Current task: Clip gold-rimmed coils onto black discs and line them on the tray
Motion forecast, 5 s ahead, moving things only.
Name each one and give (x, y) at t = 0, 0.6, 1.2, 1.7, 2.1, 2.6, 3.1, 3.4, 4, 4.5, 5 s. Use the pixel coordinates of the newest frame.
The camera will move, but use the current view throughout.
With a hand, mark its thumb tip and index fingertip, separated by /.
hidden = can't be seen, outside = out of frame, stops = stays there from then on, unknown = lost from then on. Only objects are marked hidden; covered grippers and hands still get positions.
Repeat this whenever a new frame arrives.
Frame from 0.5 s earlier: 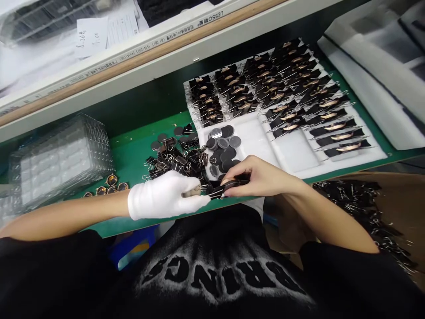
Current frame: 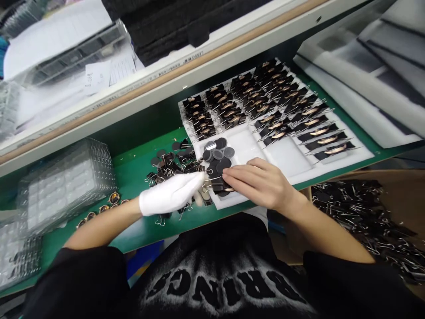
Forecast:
gold-rimmed coil with black disc and clips: (224, 184) (280, 140) (284, 139) (283, 145) stops
gold-rimmed coil: (124, 205) (124, 205) (124, 205) (124, 205) (124, 205) (127, 208) (138, 191) (138, 192) (195, 193) (212, 189) (222, 185)
black disc: hidden (237, 185) (237, 185) (237, 185) (237, 185) (237, 185) (238, 191) (238, 189) (229, 185) (212, 186) (223, 184)
left hand: (211, 181)/(206, 197) (280, 148)/(270, 144) (277, 152)/(265, 144) (276, 154)/(265, 149) (238, 183)/(228, 172) (130, 213)/(124, 201) (141, 199)/(137, 184) (145, 194)/(140, 188) (180, 190)/(185, 182) (211, 194)/(213, 177) (168, 160)/(163, 169)
right hand: (227, 187)/(224, 183) (283, 169)/(284, 160) (281, 163)/(287, 144) (286, 157)/(287, 138) (275, 161)/(278, 145) (231, 187)/(233, 176) (232, 195)/(235, 182) (232, 189)/(235, 180) (232, 189)/(232, 187) (222, 199)/(213, 190) (220, 181)/(223, 178)

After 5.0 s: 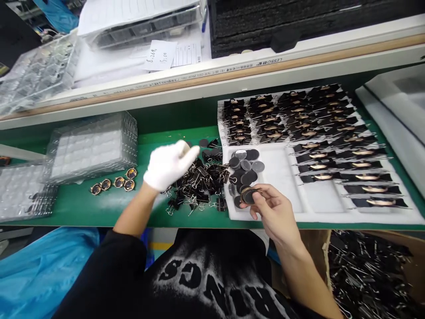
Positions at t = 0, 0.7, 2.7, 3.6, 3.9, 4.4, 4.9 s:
gold-rimmed coil: (248, 197) (238, 199) (259, 187) (243, 195) (246, 200) (264, 206) (270, 199)
black disc: (250, 197) (239, 199) (259, 188) (243, 196) (247, 201) (262, 208) hidden
black binder clip: hidden hidden hidden (229, 184) (233, 189) (248, 206) (261, 198)
left hand: (201, 155)/(190, 161) (191, 150)/(181, 158) unknown
right hand: (250, 193)/(251, 190) (239, 197)/(240, 192) (258, 185)/(255, 180) (238, 195)/(233, 191) (243, 199)/(237, 203) (252, 214)/(252, 213) (273, 201)/(263, 198)

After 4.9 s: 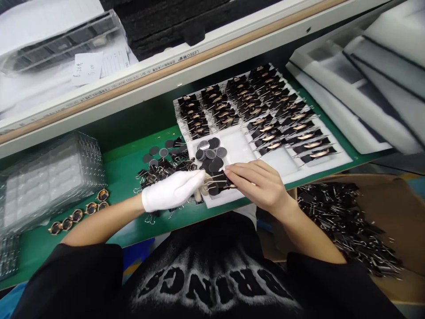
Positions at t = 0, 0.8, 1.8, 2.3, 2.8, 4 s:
gold-rimmed coil: (226, 181) (287, 152) (278, 158) stops
gold-rimmed coil: (103, 207) (103, 207) (103, 207) (107, 209) (106, 213) (171, 198)
black disc: hidden hidden (225, 179) (224, 180) (225, 181) (176, 197)
left hand: (208, 178)/(207, 192) (280, 161)/(266, 156) (93, 174)/(98, 170) (115, 210)/(105, 203) (113, 208)/(108, 209) (175, 206)/(174, 179)
right hand: (230, 181)/(223, 181) (290, 167)/(290, 152) (232, 184)/(231, 171) (219, 188)/(225, 174) (218, 187)/(226, 172) (179, 200)/(174, 191)

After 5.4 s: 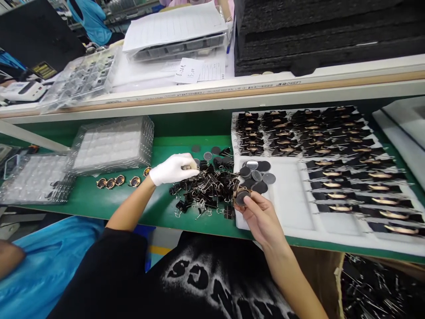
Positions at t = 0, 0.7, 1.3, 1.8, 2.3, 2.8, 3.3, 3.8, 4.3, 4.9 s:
gold-rimmed coil: (242, 198) (261, 217) (294, 195) (285, 199) (262, 197) (245, 198) (228, 189) (229, 191) (251, 197) (259, 206)
black disc: (243, 198) (258, 219) (289, 195) (284, 199) (260, 197) (243, 199) (225, 190) (227, 191) (247, 200) (254, 209)
black binder clip: hidden (251, 201) (270, 196) (268, 202) (253, 207) (241, 209) hidden hidden hidden hidden
left hand: (198, 170)/(193, 172) (240, 208)/(224, 202) (257, 200)/(240, 208) (243, 197)/(240, 198) (213, 170)/(210, 170) (202, 160)/(201, 164) (215, 175)/(212, 174) (214, 159)/(216, 161) (229, 188)/(212, 188) (234, 201)/(219, 194)
right hand: (243, 196)/(240, 196) (260, 220)/(255, 213) (297, 193)/(284, 190) (290, 198)/(281, 194) (271, 198)/(261, 193) (249, 196)/(241, 195) (232, 187)/(225, 185) (233, 186)/(226, 185) (251, 199)/(246, 194) (257, 206)/(249, 206)

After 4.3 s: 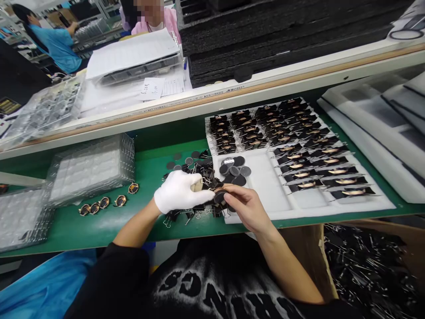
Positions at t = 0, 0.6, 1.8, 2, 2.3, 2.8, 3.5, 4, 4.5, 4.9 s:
gold-rimmed coil: (222, 192) (228, 199) (245, 199) (253, 201) (278, 208) (310, 208) (320, 191) (314, 198) stops
black disc: (222, 196) (229, 203) hidden hidden hidden hidden hidden hidden hidden hidden
gold-rimmed coil: (133, 188) (133, 188) (133, 188) (133, 188) (133, 188) (133, 188) (133, 188) (135, 188) (136, 188) (145, 184)
black disc: hidden hidden hidden hidden hidden hidden hidden hidden (235, 172) (248, 172)
left hand: (206, 188)/(192, 192) (213, 200)/(199, 196) (226, 195)/(212, 199) (232, 196)/(222, 195) (263, 204)/(259, 196) (313, 214)/(296, 206) (315, 202)/(300, 193) (153, 162)/(153, 158) (143, 190)/(135, 185) (151, 185)/(140, 174)
right hand: (224, 194)/(220, 190) (230, 199)/(225, 201) (252, 196)/(237, 193) (268, 186)/(244, 198) (282, 218)/(271, 195) (329, 217)/(323, 202) (347, 197)/(340, 185) (253, 204)/(248, 190) (241, 177)/(238, 171) (247, 173)/(244, 166)

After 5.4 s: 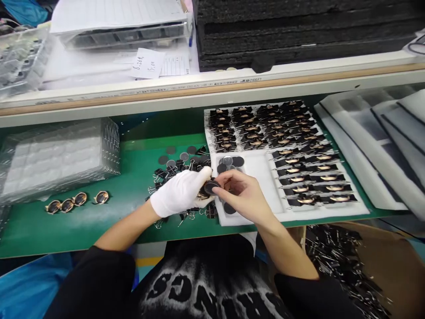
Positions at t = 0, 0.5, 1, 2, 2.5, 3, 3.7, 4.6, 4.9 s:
gold-rimmed coil: (208, 189) (223, 195) (224, 191) (220, 199) (232, 196) (232, 197) (213, 194) (236, 189) (250, 212)
black disc: (212, 187) (224, 195) (226, 192) (221, 203) (233, 199) (234, 199) (214, 197) (237, 192) hidden
black binder clip: hidden hidden hidden (211, 197) (222, 200) (241, 192) (223, 191) (242, 187) (268, 212)
left hand: (212, 191)/(214, 174) (210, 200)/(210, 174) (154, 174)/(153, 176) (207, 205)/(189, 205) (212, 203)/(198, 209) (179, 174)/(164, 177) (195, 186)/(190, 199) (216, 199)/(205, 211) (238, 194)/(232, 216)
right hand: (213, 188)/(215, 182) (224, 196)/(224, 185) (227, 190)/(225, 185) (218, 208)/(213, 202) (228, 198)/(224, 190) (233, 197)/(230, 187) (212, 198)/(211, 188) (231, 188)/(230, 184) (246, 211)/(250, 197)

